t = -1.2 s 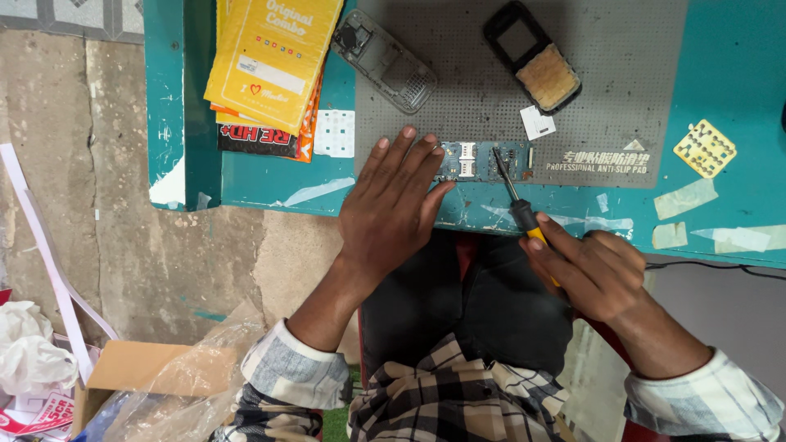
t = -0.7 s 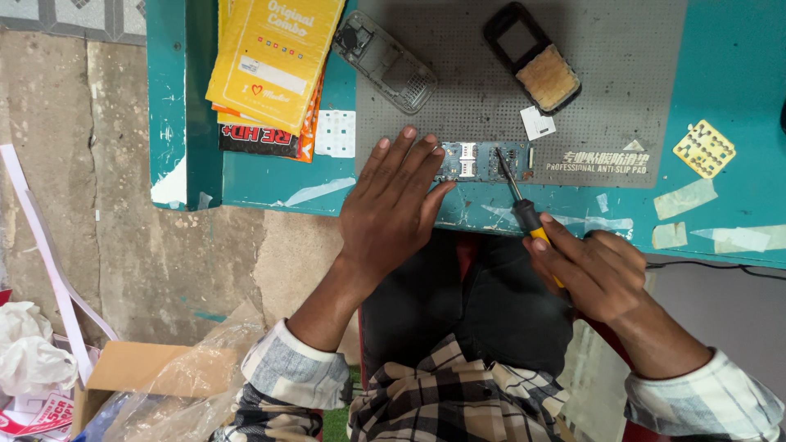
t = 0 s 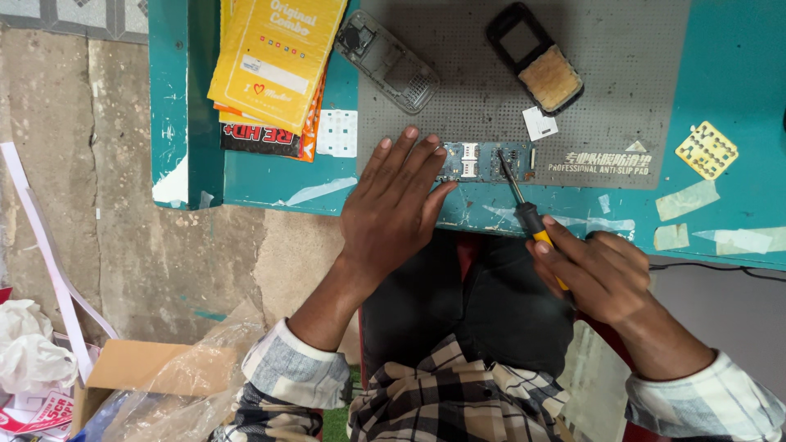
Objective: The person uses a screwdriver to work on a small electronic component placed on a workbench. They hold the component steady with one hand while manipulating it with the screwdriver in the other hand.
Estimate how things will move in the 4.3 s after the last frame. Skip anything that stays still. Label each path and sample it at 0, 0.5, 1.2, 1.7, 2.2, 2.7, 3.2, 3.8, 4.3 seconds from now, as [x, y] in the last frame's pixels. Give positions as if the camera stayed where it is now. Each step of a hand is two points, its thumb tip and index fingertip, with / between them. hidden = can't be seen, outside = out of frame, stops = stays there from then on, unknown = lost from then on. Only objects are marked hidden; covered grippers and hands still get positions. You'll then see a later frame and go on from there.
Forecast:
yellow and black screwdriver-like soldering iron: [532, 221] [530, 221] [530, 221] [533, 221] [533, 221] [533, 221] [533, 221] [527, 215] [522, 187]
left hand: [452, 186]/[441, 151] [451, 186]/[440, 151] [451, 185]/[438, 151] [452, 184]/[439, 152] [452, 184]/[439, 151] [451, 186]/[441, 153] [452, 186]/[441, 152] [447, 179]/[438, 149] [444, 155]/[435, 129]
right hand: [536, 242]/[543, 240] [536, 240]/[542, 240] [535, 243]/[542, 240] [536, 239]/[545, 238] [536, 240]/[543, 239] [535, 240]/[542, 240] [535, 241]/[542, 240] [537, 236]/[537, 233] [525, 210]/[533, 205]

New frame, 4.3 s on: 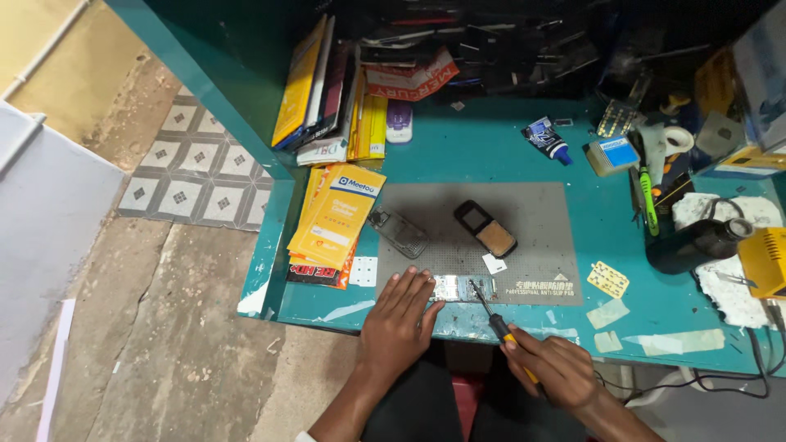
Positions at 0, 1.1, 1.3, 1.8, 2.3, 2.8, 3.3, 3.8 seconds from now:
yellow and black screwdriver-like soldering iron: [501, 328] [502, 332] [503, 334] [508, 344] [512, 349] stops
left hand: [438, 303]/[430, 283] [438, 304]/[430, 285] [439, 309]/[431, 289] [441, 317]/[433, 294] [445, 319]/[435, 295] stops
right hand: [508, 348]/[512, 342] [508, 351]/[512, 345] [512, 354]/[515, 347] [515, 362]/[517, 357] [518, 366]/[520, 361] stops

